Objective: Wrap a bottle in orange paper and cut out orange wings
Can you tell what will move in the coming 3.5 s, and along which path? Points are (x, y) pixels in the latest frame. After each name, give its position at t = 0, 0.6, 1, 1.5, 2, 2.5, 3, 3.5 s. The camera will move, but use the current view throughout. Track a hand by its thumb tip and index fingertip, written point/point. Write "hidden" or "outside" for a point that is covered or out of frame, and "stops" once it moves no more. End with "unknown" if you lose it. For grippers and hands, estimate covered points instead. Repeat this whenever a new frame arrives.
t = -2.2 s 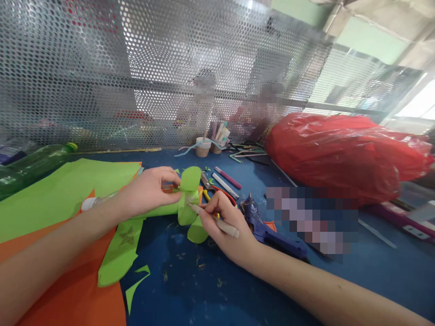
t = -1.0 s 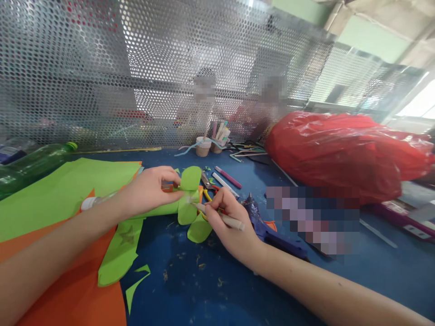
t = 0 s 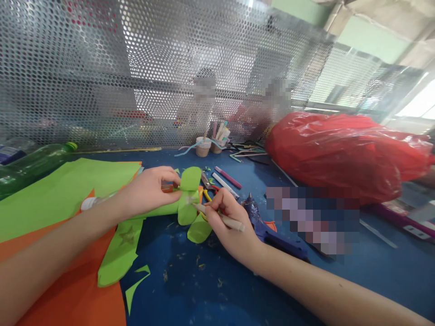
gray marker: (220, 217) (222, 215) (222, 215) (220, 212) (220, 213) (221, 211) (219, 213) (231, 246)
right hand: (205, 207)/(215, 213) (211, 203)/(219, 210) (209, 204)/(218, 211) (207, 201)/(216, 209) (207, 202)/(217, 209) (210, 200)/(219, 208) (204, 201)/(214, 207) (211, 237)/(223, 245)

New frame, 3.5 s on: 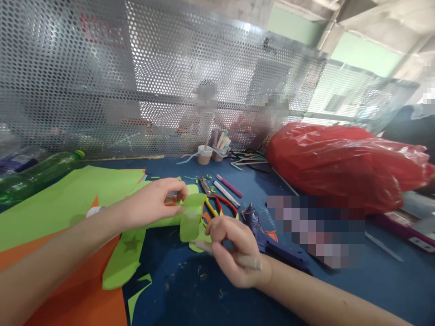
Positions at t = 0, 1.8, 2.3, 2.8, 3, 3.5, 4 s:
green paper-covered bottle airplane: (167, 220) (148, 205) (148, 205) (148, 205) (148, 205) (150, 206) (146, 203)
gray marker: (231, 255) (210, 242) (203, 251) (196, 263) (226, 216) (220, 187) (226, 192)
right hand: (211, 245)/(224, 254) (205, 225)/(215, 239) (194, 240)/(205, 255) (188, 263)/(184, 272) (215, 218)/(203, 218) (218, 193)/(213, 187) (203, 208)/(199, 205)

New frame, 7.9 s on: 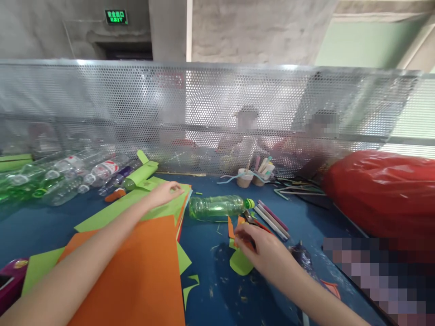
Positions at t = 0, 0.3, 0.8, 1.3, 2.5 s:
orange paper sheet: (126, 272) (126, 272) (118, 279) (118, 267) (210, 308)
left hand: (183, 195)/(184, 189) (167, 201)/(168, 195) (159, 233)/(166, 216) (168, 208)/(171, 203) (190, 215)/(190, 208)
right hand: (239, 239)/(234, 240) (237, 238)/(232, 237) (236, 240)/(230, 239) (236, 241)/(230, 239) (253, 237)/(241, 228)

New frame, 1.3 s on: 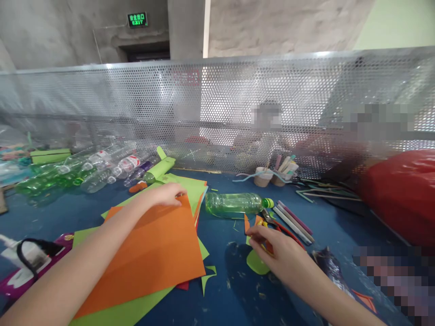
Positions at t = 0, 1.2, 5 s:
orange paper sheet: (146, 249) (231, 295) (205, 273)
left hand: (186, 202)/(188, 197) (207, 210)/(207, 204) (154, 296)/(158, 265)
right hand: (254, 240)/(247, 238) (273, 238)/(259, 227) (272, 293)/(268, 299)

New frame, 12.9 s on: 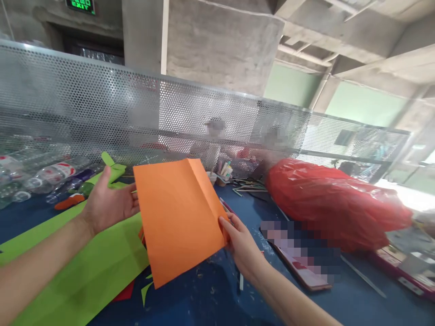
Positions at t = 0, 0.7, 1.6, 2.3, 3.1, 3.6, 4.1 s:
orange paper sheet: (178, 216) (184, 222) (164, 201) (164, 202) (162, 201) stops
scissors with yellow and red handles: (211, 227) (211, 227) (211, 227) (211, 227) (211, 224) (215, 222) (221, 219)
left hand: (119, 174)/(157, 190) (172, 218)/(174, 216) (152, 209)/(157, 202) (150, 209)/(156, 203) (151, 207)/(155, 199) stops
right hand: (218, 216)/(219, 220) (205, 235)/(208, 225) (219, 227)/(220, 229) (219, 214)/(218, 208) (209, 219)/(208, 218) unknown

